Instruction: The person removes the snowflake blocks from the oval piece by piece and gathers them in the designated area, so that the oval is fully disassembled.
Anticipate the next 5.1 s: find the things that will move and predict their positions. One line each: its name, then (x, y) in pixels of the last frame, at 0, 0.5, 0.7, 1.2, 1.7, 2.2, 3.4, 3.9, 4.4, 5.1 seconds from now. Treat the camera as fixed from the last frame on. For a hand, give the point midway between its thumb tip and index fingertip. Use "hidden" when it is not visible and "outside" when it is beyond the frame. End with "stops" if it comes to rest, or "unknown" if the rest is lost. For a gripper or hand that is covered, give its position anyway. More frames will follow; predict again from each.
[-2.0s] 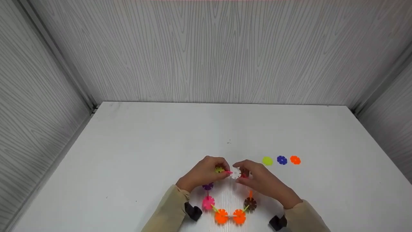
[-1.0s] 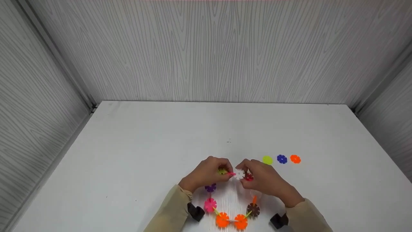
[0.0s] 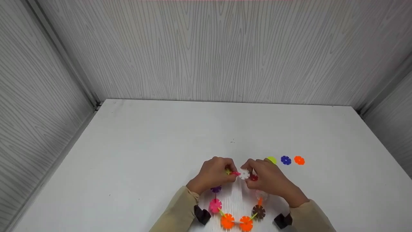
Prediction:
chain of colorful snowflake blocks: (227, 221) (218, 203) (221, 207) (219, 207) (219, 209) (218, 210) (219, 210) (219, 208) (222, 212) (226, 216)
white snowflake block: (244, 174) (256, 165) (260, 163) (268, 163) (275, 163) (282, 168) hidden hidden hidden hidden
pink snowflake block: (236, 173) (216, 159) (221, 163) (221, 164) (222, 167) (222, 167) (224, 169) (229, 170) (235, 171) (241, 173)
neon yellow snowflake block: (228, 171) (208, 159) (214, 163) (213, 163) (213, 165) (213, 165) (215, 168) (221, 169) (226, 169) (232, 171)
purple snowflake block: (216, 189) (201, 177) (204, 181) (203, 181) (204, 182) (203, 182) (205, 182) (210, 180) (215, 182) (219, 184)
left hand: (232, 173) (215, 159) (219, 162) (220, 162) (221, 164) (221, 165) (221, 167) (220, 167) (226, 168) (230, 170)
right hand: (241, 173) (255, 163) (257, 161) (261, 157) (272, 158) (279, 163) (277, 158) (265, 161) (248, 165) (238, 172)

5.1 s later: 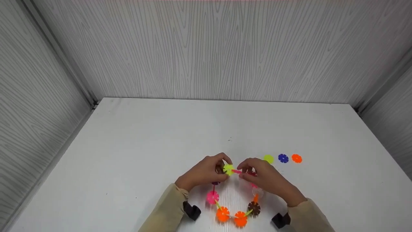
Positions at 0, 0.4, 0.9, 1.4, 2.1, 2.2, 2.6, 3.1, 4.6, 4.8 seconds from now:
chain of colorful snowflake blocks: (223, 214) (222, 214) (219, 212) (218, 214) (220, 216) (216, 212) (204, 208) (200, 208) stops
pink snowflake block: (238, 171) (237, 172) (238, 171) (239, 172) (239, 169) (246, 164) (263, 152) (268, 154) (291, 167) (292, 169)
neon yellow snowflake block: (229, 169) (229, 170) (230, 169) (230, 170) (229, 169) (223, 167) (208, 162) (206, 166) stops
purple snowflake block: (216, 182) (216, 183) (217, 181) (217, 182) hidden hidden hidden (194, 179) stops
left hand: (227, 168) (228, 169) (228, 167) (229, 168) (224, 166) (218, 164) (206, 160) (204, 164) stops
right hand: (235, 171) (237, 173) (239, 172) (240, 173) (241, 170) (248, 167) (264, 153) (268, 153) (290, 163) (291, 164)

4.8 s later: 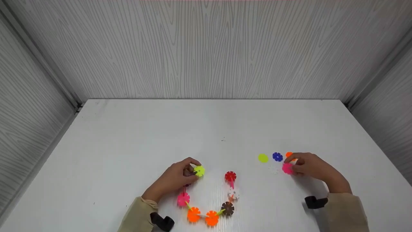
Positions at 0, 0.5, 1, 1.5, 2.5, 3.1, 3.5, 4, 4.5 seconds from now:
neon yellow snowflake block: (199, 171) (199, 170) (199, 170) (203, 172) (215, 177) (218, 178) (219, 179) (222, 180) (224, 178)
purple snowflake block: (194, 173) (193, 172) (194, 172) (196, 173) (207, 176) (210, 178) (211, 179) (214, 180) (215, 179)
purple snowflake block: (187, 185) (187, 185) (187, 184) (190, 182) (198, 177) (200, 178) (199, 177) (202, 178) (204, 177)
left hand: (197, 169) (196, 169) (196, 168) (198, 169) (203, 176) (206, 178) (206, 178) (209, 179) (209, 177)
right hand: (285, 163) (284, 163) (281, 155) (263, 156) (233, 169) (214, 176) (214, 178) (217, 181) (219, 179)

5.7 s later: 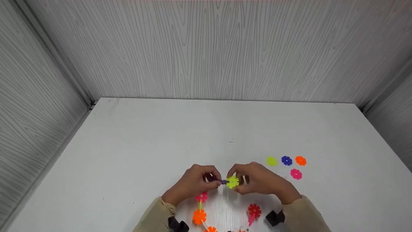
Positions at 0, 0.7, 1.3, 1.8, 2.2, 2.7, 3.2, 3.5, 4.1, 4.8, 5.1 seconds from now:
chain of colorful snowflake blocks: (200, 217) (195, 215) (197, 219) (197, 219) (198, 221) (197, 221) (197, 221) (195, 221) (197, 227) (198, 226) (194, 227)
neon yellow snowflake block: (232, 182) (238, 180) (261, 165) (266, 162) (267, 165) (265, 169) stops
purple snowflake block: (224, 182) (218, 179) (204, 169) (203, 169) (204, 170) (205, 170) (206, 171) (207, 172) (210, 179) (217, 179) (220, 181)
purple snowflake block: (212, 179) (206, 176) (192, 167) (191, 167) (193, 168) (193, 169) (195, 170) (196, 170) (201, 179) (208, 177) (211, 179)
left hand: (218, 179) (208, 175) (198, 167) (197, 167) (198, 169) (199, 169) (201, 169) (202, 170) (203, 177) (209, 176) (211, 178)
right hand: (229, 181) (237, 177) (256, 164) (261, 159) (263, 159) (263, 163) (260, 163) (257, 161) (251, 162) (234, 174) (226, 180)

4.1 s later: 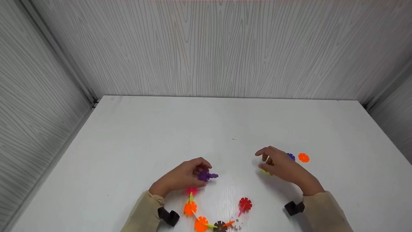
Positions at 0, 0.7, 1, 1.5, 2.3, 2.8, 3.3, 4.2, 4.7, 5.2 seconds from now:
chain of colorful snowflake blocks: (201, 224) (201, 222) (198, 223) (201, 224) (202, 225) (193, 215) (191, 212) stops
purple snowflake block: (213, 176) (220, 176) (223, 179) (225, 180) (225, 181) (246, 162) (261, 154) (265, 153) (263, 156) (260, 156)
purple snowflake block: (204, 176) (211, 174) (214, 176) (216, 178) (214, 177) (201, 167) (200, 165) (203, 165) stops
left hand: (206, 174) (212, 173) (214, 175) (216, 177) (212, 175) (201, 167) stops
right hand: (254, 159) (237, 171) (230, 177) (225, 181) (228, 180) (245, 162) (258, 153) (263, 149) stops

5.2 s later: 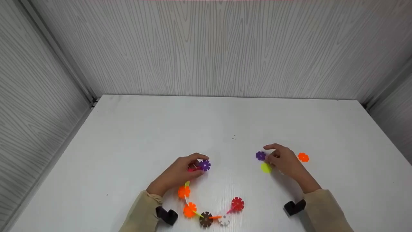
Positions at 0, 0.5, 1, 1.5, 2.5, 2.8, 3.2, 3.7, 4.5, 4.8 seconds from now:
chain of colorful snowflake blocks: (190, 209) (190, 210) (187, 209) (189, 211) (191, 213) (190, 212) (188, 206) (182, 206) (181, 208) (182, 210)
purple snowflake block: (205, 165) (206, 166) (212, 170) (221, 176) (226, 182) (228, 183) (238, 180) (260, 155) (281, 148) (284, 145)
left hand: (203, 164) (203, 165) (208, 168) (214, 173) (218, 179) (218, 181) (211, 172) (204, 166) (202, 171) (202, 172)
right hand: (262, 150) (259, 149) (246, 155) (225, 173) (224, 181) (225, 184) (236, 178) (256, 155) (277, 144) (280, 142)

